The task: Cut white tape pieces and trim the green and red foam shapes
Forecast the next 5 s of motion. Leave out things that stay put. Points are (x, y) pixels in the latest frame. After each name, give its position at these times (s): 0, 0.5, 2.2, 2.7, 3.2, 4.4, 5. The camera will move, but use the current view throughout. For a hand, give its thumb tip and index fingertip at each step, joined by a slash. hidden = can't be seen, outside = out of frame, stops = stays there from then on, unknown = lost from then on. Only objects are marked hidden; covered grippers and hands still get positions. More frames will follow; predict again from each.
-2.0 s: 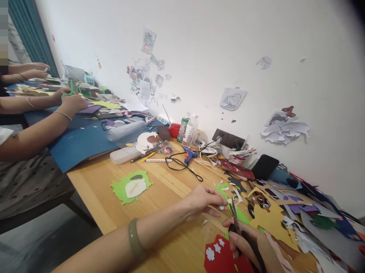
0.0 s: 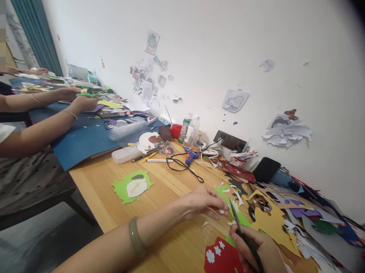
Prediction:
black-handled scissors: (240, 231) hidden (241, 224) (293, 229) outside (282, 241) (281, 238)
small white flower cutout: (222, 212) (233, 220) (233, 211) hidden hidden (251, 228) (253, 226)
left hand: (229, 208)/(229, 209) (236, 221)/(229, 214) (237, 215)/(231, 207) (229, 190)/(226, 194) (292, 219)/(288, 212) (256, 232)/(250, 220) (254, 230)/(250, 226)

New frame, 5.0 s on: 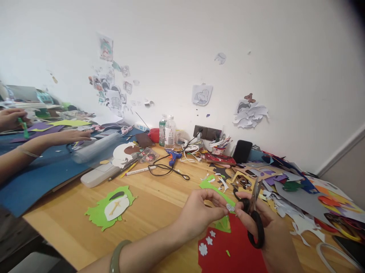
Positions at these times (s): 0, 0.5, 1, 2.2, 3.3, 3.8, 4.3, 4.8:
black-handled scissors: (252, 210) (253, 215) (253, 215) (249, 213) (247, 214) (256, 212) (243, 210) (244, 210)
left hand: (230, 212)/(227, 208) (224, 219)/(234, 213) (225, 217)/(231, 210) (225, 215)/(231, 215) (225, 209)/(228, 212) (216, 193)/(218, 199) (219, 195)/(220, 197) (224, 206)/(228, 207)
right hand: (235, 206)/(238, 195) (233, 215)/(234, 200) (233, 214)/(237, 199) (231, 212)/(233, 197) (230, 211)/(234, 200) (239, 210)/(242, 199) (229, 206)/(233, 197) (228, 207)/(232, 197)

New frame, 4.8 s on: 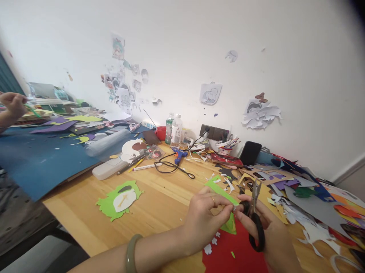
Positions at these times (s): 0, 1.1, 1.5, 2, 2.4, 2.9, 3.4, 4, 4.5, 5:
black-handled scissors: (253, 212) (268, 209) (289, 215) (316, 222) (337, 228) (294, 221) (313, 227) (249, 225) (247, 231) (245, 243)
small white flower cutout: (236, 209) (246, 204) hidden hidden hidden hidden hidden hidden hidden hidden
left hand: (232, 207)/(236, 208) (208, 181)/(211, 187) (129, 184)/(128, 188) (129, 182)/(130, 183) unknown
right hand: (236, 208)/(239, 199) (248, 208)/(252, 198) unknown

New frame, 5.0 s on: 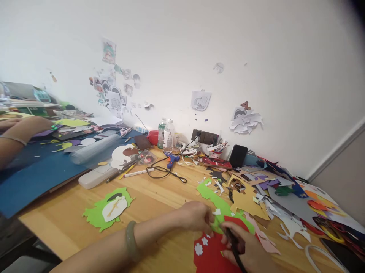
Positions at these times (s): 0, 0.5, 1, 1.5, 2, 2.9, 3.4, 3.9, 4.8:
black-handled scissors: (233, 241) (265, 220) (249, 216) (229, 210) (226, 208) hidden hidden (225, 213) (214, 215)
red foam sheet with white flowers: (217, 252) (234, 247) (223, 181) (192, 162) (193, 171) (202, 172) (203, 178) (210, 179) (221, 161)
left hand: (214, 236)/(212, 225) (217, 243)/(210, 226) (213, 181)/(206, 183) (205, 180)/(201, 172) (212, 186)/(207, 180) (215, 198)/(212, 183) (210, 206)/(213, 188) (210, 193)/(205, 181) (205, 185)/(209, 185)
right hand: (225, 249)/(219, 228) (262, 216)/(262, 211) unknown

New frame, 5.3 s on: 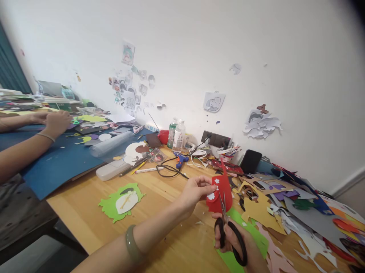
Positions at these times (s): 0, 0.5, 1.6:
black-handled scissors: (226, 221) (231, 218) (234, 216)
red foam sheet with white flowers: (221, 190) (240, 181) (236, 185)
left hand: (219, 187)/(214, 186) (226, 196)/(221, 194) (233, 201)/(224, 203)
right hand: (222, 221)/(211, 217) (225, 219)/(223, 228) (225, 218)/(226, 211)

